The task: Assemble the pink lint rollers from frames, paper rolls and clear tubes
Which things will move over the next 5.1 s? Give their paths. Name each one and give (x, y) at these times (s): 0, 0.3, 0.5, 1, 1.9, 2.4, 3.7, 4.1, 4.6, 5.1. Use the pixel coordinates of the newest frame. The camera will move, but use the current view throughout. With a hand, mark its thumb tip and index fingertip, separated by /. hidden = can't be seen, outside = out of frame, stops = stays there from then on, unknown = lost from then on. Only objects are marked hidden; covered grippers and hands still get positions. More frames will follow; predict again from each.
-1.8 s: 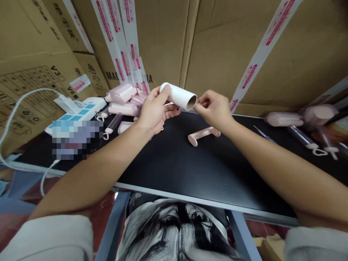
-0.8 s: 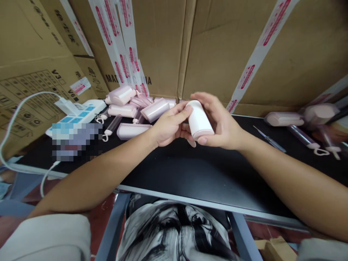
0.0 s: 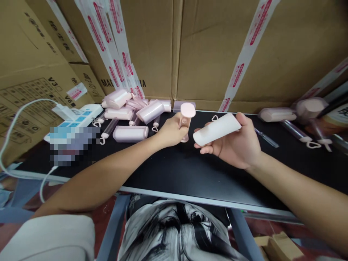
white paper roll: (217, 129) (220, 129) (217, 129) (214, 129) (203, 149) (203, 156) (197, 158) (197, 149) (182, 103) (175, 95)
pink roller frame: (185, 122) (192, 117) (188, 110) (197, 112) (207, 137) (203, 142) (196, 142) (186, 147) (178, 114) (174, 106)
left hand: (186, 128)/(186, 128) (190, 130)/(191, 125) (193, 116)/(189, 121) (199, 115)/(195, 127) (207, 140)/(215, 134) (206, 150)/(210, 138) (211, 171)/(207, 144) (206, 148)/(197, 128) (178, 100)/(168, 101) (166, 89)/(168, 99)
right hand: (240, 110)/(209, 125) (240, 111)/(207, 126) (235, 112)/(205, 126) (234, 112)/(202, 128) (216, 121)/(195, 137) (204, 131)/(194, 147) (211, 136)/(192, 160) (203, 135)/(189, 153) (191, 117)/(189, 115) (203, 109)/(205, 104)

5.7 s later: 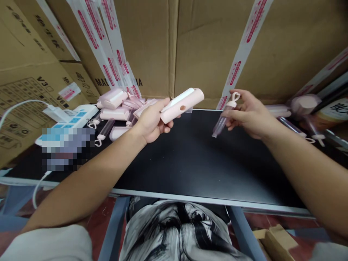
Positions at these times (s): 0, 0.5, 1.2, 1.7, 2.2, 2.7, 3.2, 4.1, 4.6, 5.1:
white paper roll: (178, 99) (174, 111) (175, 118) (172, 119) (175, 122) (178, 124) (182, 128) (194, 116) (188, 116) (184, 122)
pink roller frame: (183, 107) (187, 113) (190, 119) (188, 119) (192, 121) (197, 123) (194, 129) (206, 117) (201, 117) (197, 122)
clear tube handle with heart loop: (224, 118) (234, 111) (231, 118) (220, 125) (214, 129) (209, 132) (202, 135) (213, 122) (209, 124) (205, 128)
translucent purple roller cover: (188, 110) (188, 110) (188, 110) (188, 110) (188, 110) (188, 110) (188, 110) (191, 102) (180, 108) (182, 116)
left hand: (173, 97)/(178, 106) (182, 120)/(185, 114) (185, 133)/(191, 121) (187, 130)/(189, 121) (192, 133)/(189, 125) (194, 135)/(188, 128) (195, 129)/(188, 121) (188, 104)/(185, 97) (184, 114)/(179, 102) (185, 123)/(181, 111)
right hand: (223, 115)/(227, 96) (241, 113)/(259, 101) (240, 128)/(264, 113) (227, 133)/(226, 122) (221, 136)/(211, 125) (215, 137)/(208, 128) (206, 140)/(202, 135) (216, 126)/(214, 125) (213, 129)/(210, 124) (209, 134)/(206, 129)

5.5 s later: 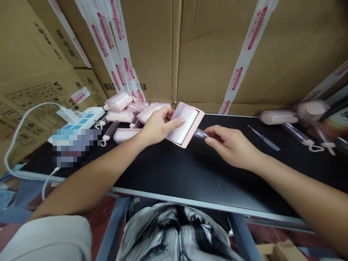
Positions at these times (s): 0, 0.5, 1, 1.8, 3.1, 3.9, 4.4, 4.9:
pink roller frame: (193, 129) (190, 133) (238, 102) (285, 111) (281, 109) stops
clear tube handle with heart loop: (201, 134) (197, 140) (244, 109) (289, 121) (284, 125) stops
translucent purple roller cover: (181, 122) (182, 128) (232, 96) (285, 105) (281, 102) stops
translucent purple roller cover: (149, 112) (149, 112) (149, 112) (149, 112) (153, 110) (204, 119) (182, 122) (196, 114)
pink roller frame: hidden hidden hidden hidden hidden (216, 127) (199, 136) (200, 143)
clear tube handle with heart loop: hidden hidden hidden hidden hidden (218, 138) (207, 142) (209, 147)
white paper roll: hidden hidden hidden hidden hidden hidden (191, 130) (192, 139)
left hand: (187, 121)/(178, 118) (189, 126)/(180, 126) (188, 122)/(184, 129) (194, 143)/(190, 143) (157, 120)/(151, 107) (193, 118)/(199, 123) (184, 124)/(181, 119) (191, 120)/(195, 107)
right hand: (206, 140)/(203, 138) (198, 146)/(199, 145) (240, 117)/(244, 118) (280, 124)/(290, 128) (223, 128)/(228, 126) (210, 142)/(210, 129) (207, 148)/(210, 150) (211, 153)/(214, 155)

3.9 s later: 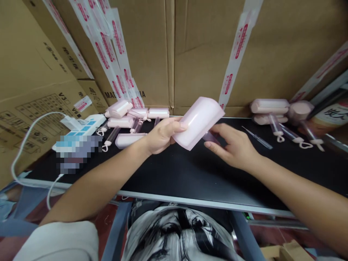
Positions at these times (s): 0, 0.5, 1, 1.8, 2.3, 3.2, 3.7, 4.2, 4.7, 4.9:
translucent purple roller cover: (198, 122) (179, 125) (193, 118) (189, 116) stops
pink roller frame: (209, 128) (196, 138) (197, 145) (195, 134) (193, 142) (191, 154) (195, 153) (200, 153) stops
clear tube handle with heart loop: (211, 138) (203, 143) (206, 148) (202, 143) (199, 165) (193, 178) (211, 172) (213, 173) stops
white paper roll: hidden (188, 132) (190, 141) (190, 128) (192, 133) (194, 145) (185, 129) (196, 129) (197, 128) (195, 127)
left hand: (188, 121)/(194, 125) (181, 127)/(178, 123) (189, 123)/(192, 111) (190, 138)/(187, 129) (192, 145)/(194, 133) (198, 146)/(190, 149) (184, 129)/(184, 131) (189, 136)/(180, 125) (189, 131)/(179, 125) (187, 130)/(179, 125)
right hand: (206, 143)/(206, 131) (204, 149)/(207, 151) (208, 153)/(212, 155) (201, 148)/(205, 147) (207, 139)/(207, 130) (204, 149)/(206, 143) (202, 142)/(204, 141) (201, 136)/(207, 128) (208, 130)/(213, 126) (207, 130)/(212, 124)

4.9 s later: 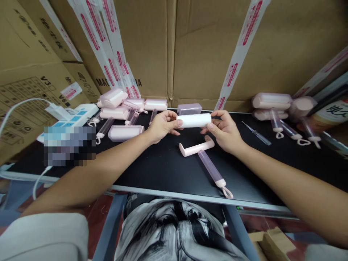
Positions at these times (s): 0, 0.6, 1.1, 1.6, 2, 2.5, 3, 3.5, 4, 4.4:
white paper roll: (194, 120) (195, 123) (192, 128) (190, 134) (190, 134) (190, 134) (190, 134) (185, 121) (174, 101) (175, 101)
pink round end cap: (177, 121) (178, 124) (176, 128) (180, 124) (182, 121) (185, 119) (184, 116) stops
pink round end cap: (210, 120) (212, 123) (208, 128) (210, 130) (197, 114) (193, 116) stops
left hand: (186, 123)/(177, 118) (186, 121)/(178, 121) (185, 124)/(176, 124) (182, 129)/(172, 125) (185, 120)/(185, 115) (185, 121)/(184, 115) (186, 116)/(183, 116) (181, 126)/(189, 110) (176, 105)/(173, 88) (179, 104)/(173, 91)
right hand: (207, 124)/(212, 117) (207, 127)/(212, 119) (202, 131)/(210, 125) (206, 132)/(209, 128) (195, 116)/(197, 115) (192, 118)/(193, 118) (194, 116)/(198, 118) (213, 118)/(214, 119) (208, 123)/(208, 124) (209, 126)/(209, 127)

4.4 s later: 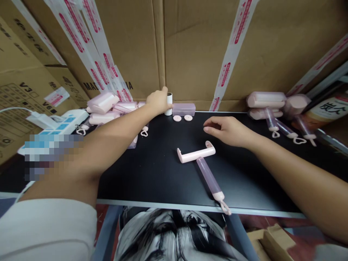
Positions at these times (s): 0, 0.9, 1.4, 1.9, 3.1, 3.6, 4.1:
pink roller frame: (196, 154) (176, 133) (167, 136) (145, 122) (147, 112) (161, 145) (170, 150)
clear tube handle with heart loop: (210, 179) (196, 145) (187, 149) (225, 118) (185, 106) stops
small clear-handled screwdriver: (246, 130) (246, 130) (246, 130) (246, 130) (246, 130) (245, 135) (193, 158)
left hand: (173, 107)/(166, 93) (183, 132)/(174, 132) (181, 155)/(179, 142) (168, 119)/(162, 123) (147, 100)/(160, 103) (169, 129)/(166, 146) (176, 132)/(169, 150)
right hand: (204, 129)/(204, 129) (216, 122)/(218, 129) (197, 151)/(193, 162) (215, 115)/(218, 114) (204, 94)/(205, 90) (244, 135)/(247, 135) (201, 158)/(196, 159)

